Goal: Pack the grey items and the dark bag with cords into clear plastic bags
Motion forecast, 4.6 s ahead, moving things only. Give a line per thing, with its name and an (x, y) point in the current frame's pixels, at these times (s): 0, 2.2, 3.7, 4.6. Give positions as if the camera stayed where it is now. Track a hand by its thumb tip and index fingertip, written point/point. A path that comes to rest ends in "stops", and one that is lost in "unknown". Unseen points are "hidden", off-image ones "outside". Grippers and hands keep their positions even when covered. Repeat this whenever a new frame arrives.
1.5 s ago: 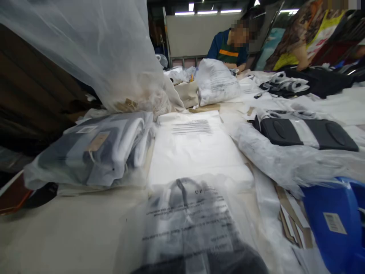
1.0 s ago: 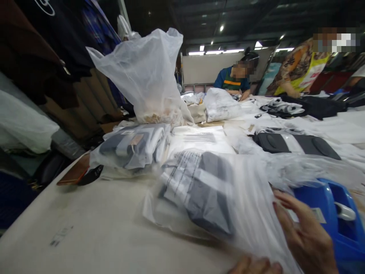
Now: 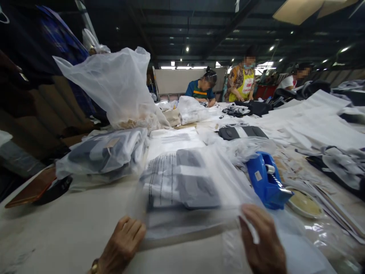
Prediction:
clear plastic bag with dark grey items: (185, 186) (178, 188) (178, 169) (171, 171)
left hand: (140, 233)/(145, 234) (157, 236)/(167, 225) (141, 188)/(151, 187) (145, 152)/(144, 161)
right hand: (253, 214)/(256, 201) (203, 217)/(194, 216) (207, 176)/(201, 181) (193, 137)/(189, 147)

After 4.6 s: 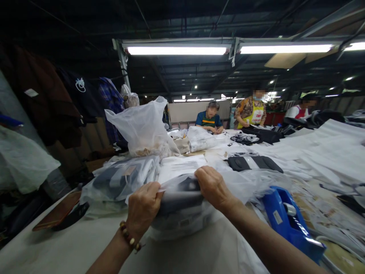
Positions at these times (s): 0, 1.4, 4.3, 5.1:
clear plastic bag with dark grey items: (181, 202) (184, 250) (189, 253) (178, 248)
left hand: (162, 184)/(160, 192) outside outside outside
right hand: (203, 172)/(200, 181) outside outside (198, 264)/(203, 256)

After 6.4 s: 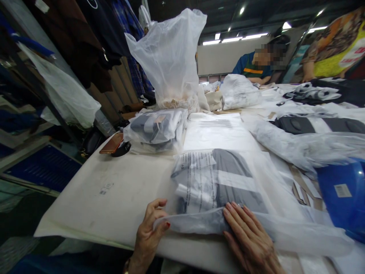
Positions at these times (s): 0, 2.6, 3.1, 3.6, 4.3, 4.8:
clear plastic bag with dark grey items: (220, 190) hidden (209, 190) (208, 187) (215, 194) (230, 177)
right hand: (230, 230)/(225, 212) outside (212, 227)/(218, 240) (184, 200)/(188, 202) (240, 162)/(235, 174) (252, 145)/(248, 152)

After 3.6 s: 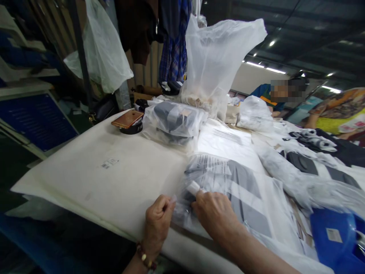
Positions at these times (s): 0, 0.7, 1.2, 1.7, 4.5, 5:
clear plastic bag with dark grey items: (228, 196) (227, 205) (241, 192) (234, 186) (235, 199) (243, 203)
left hand: (173, 203)/(170, 215) (202, 197)/(183, 181) (227, 191)/(239, 174) (222, 191)/(234, 174) (239, 226)/(266, 228) (236, 273)/(239, 256)
right hand: (198, 202)/(200, 205) (262, 181)/(248, 191) (266, 169)/(259, 173) (270, 170)/(264, 172) outside (265, 235)/(250, 220)

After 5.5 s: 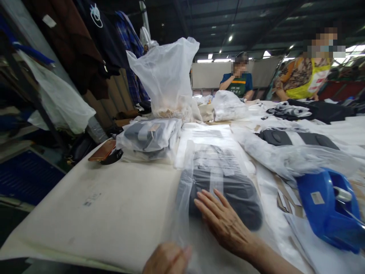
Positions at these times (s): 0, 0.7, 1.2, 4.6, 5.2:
right hand: (211, 216)/(195, 205) (281, 264)/(257, 245) (269, 244)/(257, 247) outside (246, 207)/(248, 215)

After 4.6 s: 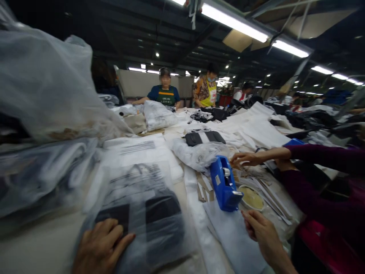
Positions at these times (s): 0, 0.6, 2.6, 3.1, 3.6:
clear plastic bag with dark grey items: (140, 217) (134, 221) hidden hidden (130, 224)
right hand: (239, 213)/(245, 222) (161, 227)/(163, 235) (243, 194)/(241, 197) (236, 206)/(239, 210) (164, 233)/(173, 236)

